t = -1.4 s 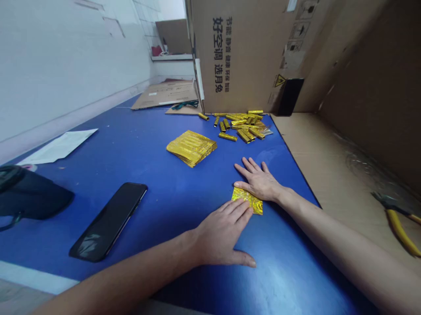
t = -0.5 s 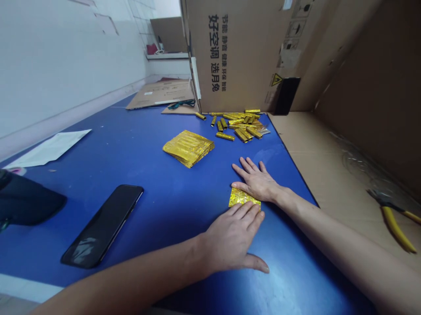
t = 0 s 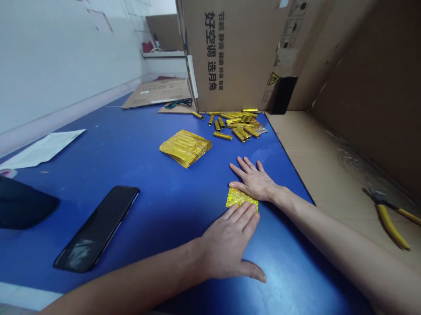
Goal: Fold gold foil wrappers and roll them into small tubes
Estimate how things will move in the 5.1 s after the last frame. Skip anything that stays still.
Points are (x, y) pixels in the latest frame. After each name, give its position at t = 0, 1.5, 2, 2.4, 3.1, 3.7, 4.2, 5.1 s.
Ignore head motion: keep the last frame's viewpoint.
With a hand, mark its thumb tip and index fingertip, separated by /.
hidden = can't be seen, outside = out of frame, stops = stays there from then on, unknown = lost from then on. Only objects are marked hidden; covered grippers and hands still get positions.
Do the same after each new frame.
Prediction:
left hand: (273, 281)/(261, 215) (258, 264)/(254, 206) (260, 268)/(251, 211) (262, 274)/(251, 212) (261, 271)/(252, 212) (246, 236)/(249, 215) (241, 218)/(248, 208) (241, 208)/(247, 207)

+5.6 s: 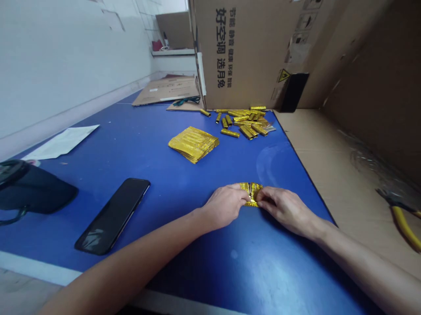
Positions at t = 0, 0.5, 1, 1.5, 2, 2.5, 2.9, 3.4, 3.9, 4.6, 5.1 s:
gold foil wrapper: (251, 194) (251, 195) (251, 195) (251, 193) (251, 191) (251, 191) (252, 195) (251, 199) (251, 203) (253, 200) (252, 191)
left hand: (246, 200)/(252, 202) (243, 199)/(245, 198) (241, 206)/(240, 207) (243, 204)/(244, 204) (241, 187)/(244, 189) (242, 185)/(241, 185) (246, 188)/(244, 189) (245, 190)/(245, 191) (248, 196)/(246, 192) (247, 195)/(248, 195) (249, 178)/(254, 194)
right hand: (261, 201)/(258, 205) (262, 201)/(262, 205) (266, 208)/(263, 211) (265, 202)/(260, 205) (261, 190)/(258, 194) (258, 189)/(258, 188) (260, 188)/(257, 193) (256, 188)/(253, 189) (256, 190)/(256, 191) (261, 192)/(264, 195) (264, 179)/(271, 183)

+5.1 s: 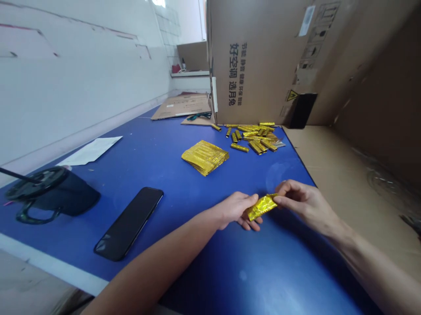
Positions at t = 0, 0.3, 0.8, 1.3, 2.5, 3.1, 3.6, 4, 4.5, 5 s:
gold foil wrapper: (262, 207) (259, 207) (262, 219) (267, 221) (274, 197) (274, 191) (267, 193) (267, 195) (268, 199) (264, 202)
left hand: (258, 194)/(264, 210) (258, 194)/(266, 212) (270, 206)/(266, 216) (267, 212)/(265, 222) (263, 209)/(272, 197) (261, 197)/(259, 194) (256, 186)/(250, 180) (252, 191)/(256, 193) (262, 197)/(260, 196) (258, 195)/(258, 198)
right hand: (274, 197)/(281, 201) (280, 199)/(285, 205) (278, 206)/(284, 211) (276, 207)/(276, 213) (286, 185)/(285, 187) (287, 187)/(285, 186) (284, 191)/(282, 190) (274, 195)/(270, 184) (273, 196)/(269, 201) (266, 200)/(262, 202)

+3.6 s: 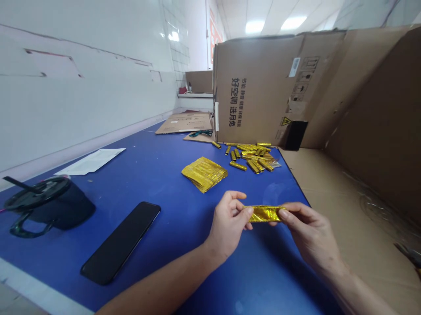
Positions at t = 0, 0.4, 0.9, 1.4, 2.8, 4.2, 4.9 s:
gold foil wrapper: (264, 214) (264, 217) (266, 221) (262, 224) (261, 236) (240, 215) (238, 217)
left hand: (254, 207)/(248, 201) (250, 212)/(254, 214) (259, 219)/(258, 217) (255, 216)/(256, 219) (254, 217)/(254, 219) (230, 208)/(232, 211) (239, 217)/(235, 213)
right hand: (280, 214)/(278, 212) (271, 217)/(267, 205) (270, 218)/(267, 223) (263, 222)/(260, 223) (258, 226)/(259, 239) (254, 231)/(243, 225) (240, 258)/(231, 234)

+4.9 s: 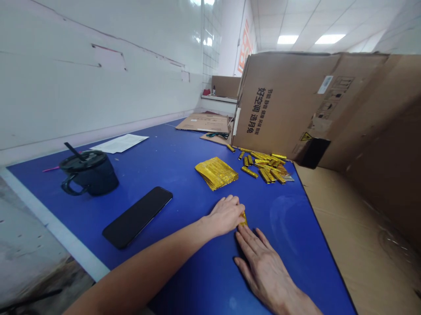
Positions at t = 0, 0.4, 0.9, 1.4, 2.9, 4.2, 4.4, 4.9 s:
gold foil wrapper: (243, 220) (244, 223) (245, 224) (247, 226) (250, 227) (244, 225) (246, 226) (249, 224)
left hand: (244, 220)/(240, 216) (245, 219)/(241, 217) (243, 236)/(251, 223) (246, 267)/(246, 229) (242, 230)/(243, 230) (242, 220)/(242, 220) (246, 221)/(245, 222) (254, 230)/(248, 224)
right hand: (239, 258)/(234, 234) (234, 258)/(235, 237) (234, 262)/(234, 238) (256, 235)/(248, 229) (258, 231)/(250, 228) (260, 238)/(251, 230) (258, 240)/(250, 233) (259, 232)/(254, 235)

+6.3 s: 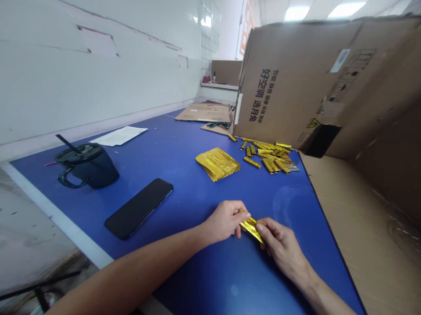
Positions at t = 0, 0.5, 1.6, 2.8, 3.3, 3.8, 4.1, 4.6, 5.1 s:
left hand: (249, 214)/(248, 221) (252, 221)/(250, 228) (255, 216)/(249, 218) (252, 231)/(252, 236) (250, 223)/(250, 231) (248, 222)/(248, 230) (247, 220)/(246, 228) (257, 237)/(253, 232) (252, 219)/(248, 220)
right hand: (257, 224)/(254, 236) (253, 229)/(250, 242) (254, 227)/(255, 246) (259, 224)/(261, 237) (261, 224)/(264, 242) (261, 223)/(270, 241) (262, 224)/(271, 243) (262, 223)/(271, 243) (266, 222)/(273, 241)

